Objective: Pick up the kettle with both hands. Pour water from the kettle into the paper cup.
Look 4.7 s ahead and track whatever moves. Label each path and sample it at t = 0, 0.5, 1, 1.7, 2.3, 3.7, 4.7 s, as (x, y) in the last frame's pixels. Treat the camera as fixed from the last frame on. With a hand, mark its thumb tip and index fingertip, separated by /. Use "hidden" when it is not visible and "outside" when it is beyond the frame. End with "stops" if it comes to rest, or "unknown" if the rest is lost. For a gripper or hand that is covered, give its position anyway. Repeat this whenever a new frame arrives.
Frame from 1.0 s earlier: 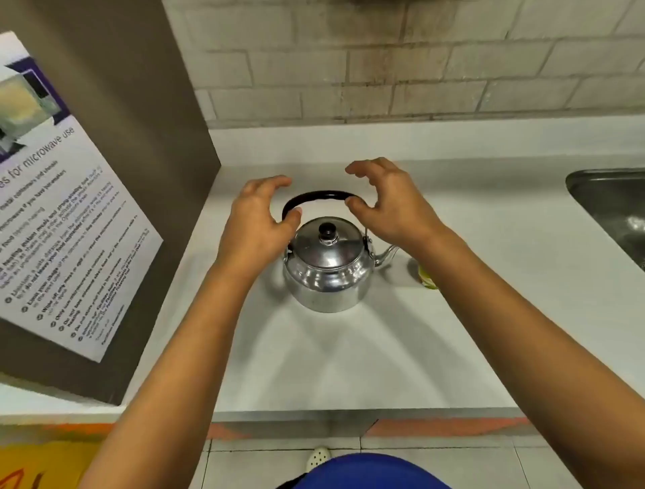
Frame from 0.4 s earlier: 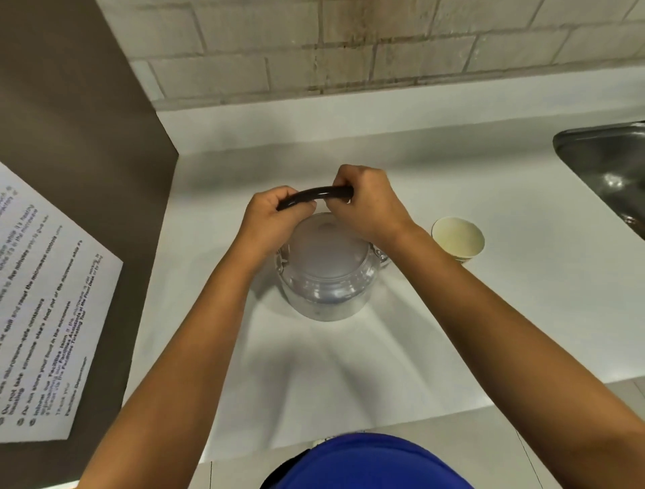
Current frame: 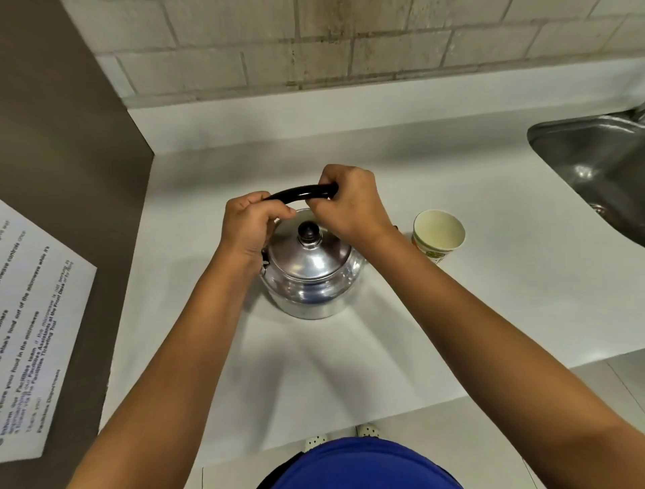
silver metal kettle with black handle: (311, 260) (337, 254) (370, 239) (385, 226) (389, 219) (391, 209) (397, 210)
left hand: (291, 214)/(283, 220) (314, 185)/(313, 198) (355, 163)/(356, 177) (409, 167)/(402, 174) (427, 160)/(419, 162) (439, 157)/(425, 158) (453, 158)/(442, 158)
right hand: (317, 199)/(320, 201) (361, 226)/(375, 175) (358, 276)/(391, 222) (361, 266)/(385, 227) (362, 257)/(383, 221) (360, 249)/(379, 219) (362, 249)/(380, 218)

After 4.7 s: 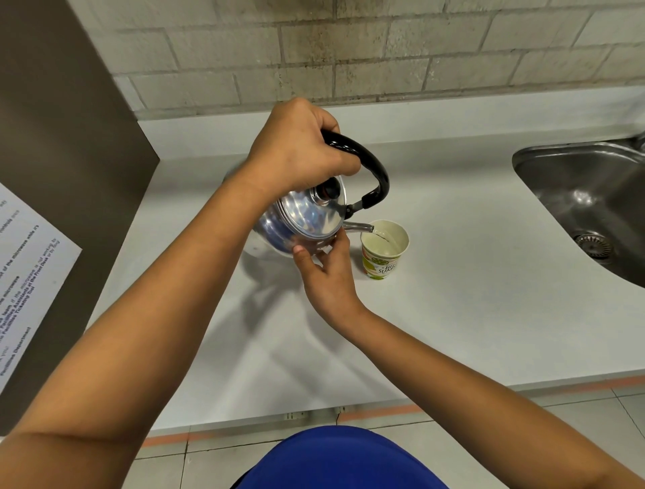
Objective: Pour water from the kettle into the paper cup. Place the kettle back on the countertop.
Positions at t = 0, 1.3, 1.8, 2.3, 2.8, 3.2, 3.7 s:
silver metal kettle with black handle: (302, 209) (288, 215) (275, 229) (262, 252) (255, 264) stops
left hand: (353, 166)/(340, 165) (316, 164)/(300, 162) (273, 168)/(256, 176) (247, 194)/(231, 196) (238, 217)/(224, 222) (236, 219)/(224, 219) (217, 213)/(225, 216)
right hand: (295, 247)/(321, 222) (287, 258)/(319, 228) (311, 157)/(310, 137) (273, 181)/(262, 174) (264, 201)/(252, 195) (261, 203)/(250, 197) (263, 205)/(253, 200)

